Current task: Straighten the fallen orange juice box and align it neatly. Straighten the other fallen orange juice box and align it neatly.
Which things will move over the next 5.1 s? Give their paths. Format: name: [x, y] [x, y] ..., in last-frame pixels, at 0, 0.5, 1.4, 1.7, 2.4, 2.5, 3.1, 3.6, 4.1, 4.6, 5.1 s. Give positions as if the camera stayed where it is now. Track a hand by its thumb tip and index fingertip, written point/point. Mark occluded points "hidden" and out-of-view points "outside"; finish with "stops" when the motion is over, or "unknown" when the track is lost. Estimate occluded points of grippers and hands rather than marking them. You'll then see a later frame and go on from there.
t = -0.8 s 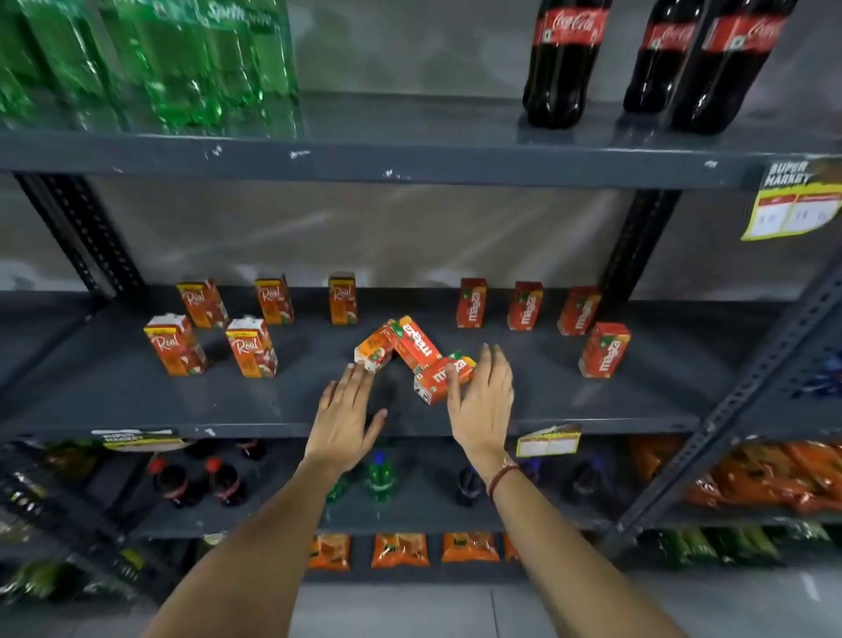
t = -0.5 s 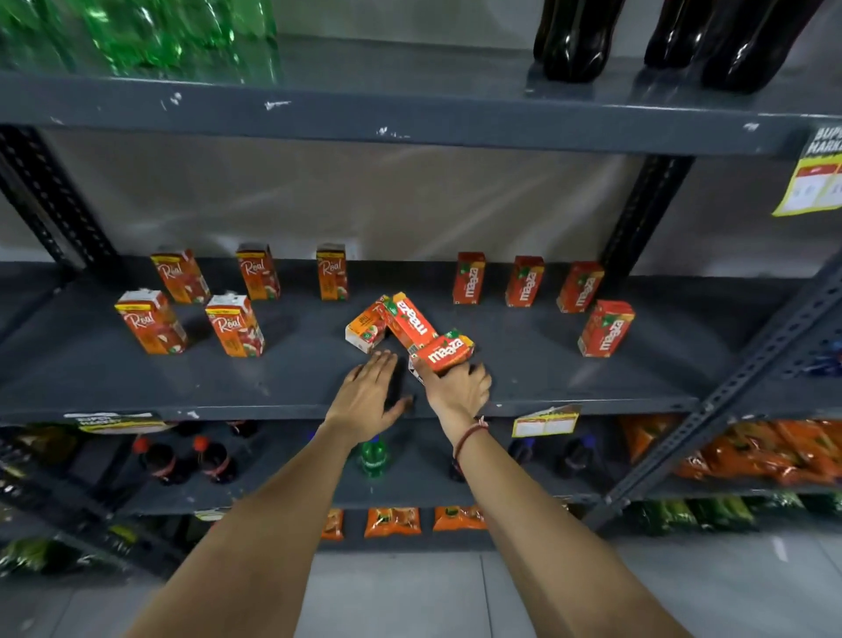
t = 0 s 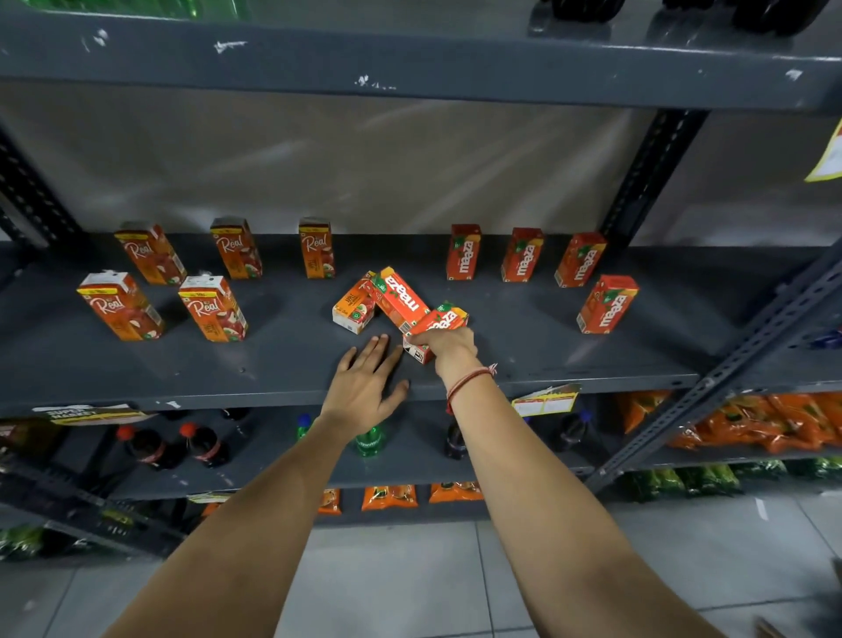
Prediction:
red-orange Maaza juice box: [437, 329] [427, 319] [457, 323] [522, 305] [544, 304] stops
red-orange Maaza juice box: [396, 299] [396, 299] [396, 299] [396, 299] [396, 299] [396, 299] [390, 294] [409, 306] [417, 309] [476, 296] [485, 302]
right hand: [402, 334]/[443, 338] [402, 345]/[434, 325] [438, 363]/[466, 325] [505, 339]/[532, 306] [531, 339]/[546, 322] [520, 337]/[534, 330] [396, 323]/[403, 298] [396, 342]/[419, 318] [402, 346]/[424, 324] [459, 330]/[483, 309] [468, 327]/[487, 308]

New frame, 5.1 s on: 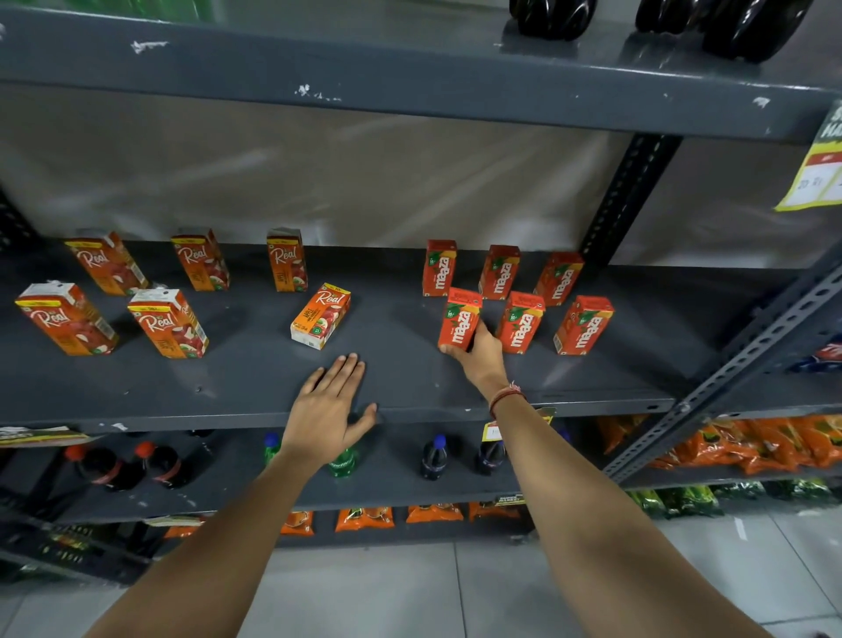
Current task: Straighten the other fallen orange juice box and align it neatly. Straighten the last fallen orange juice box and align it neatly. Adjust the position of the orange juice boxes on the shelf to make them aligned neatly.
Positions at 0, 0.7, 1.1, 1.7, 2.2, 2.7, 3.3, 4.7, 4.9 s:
orange Real juice box: [321, 316] [321, 316] [315, 311] [296, 314] [291, 324] [274, 322] stops
left hand: [373, 401]/[358, 363] [340, 388]/[325, 359] [275, 385]/[255, 361] [275, 387]/[255, 368] [274, 385]/[254, 364] [273, 385]/[252, 352] [277, 384]/[251, 350] [478, 344]/[454, 334] [474, 342]/[456, 343]
right hand: [442, 346]/[462, 327] [364, 337]/[378, 335] [287, 317]/[325, 325] [279, 346]/[315, 334] [276, 360]/[311, 342] [272, 353]/[296, 329] [275, 355]/[291, 337] [493, 342]/[520, 333] [492, 342]/[520, 331]

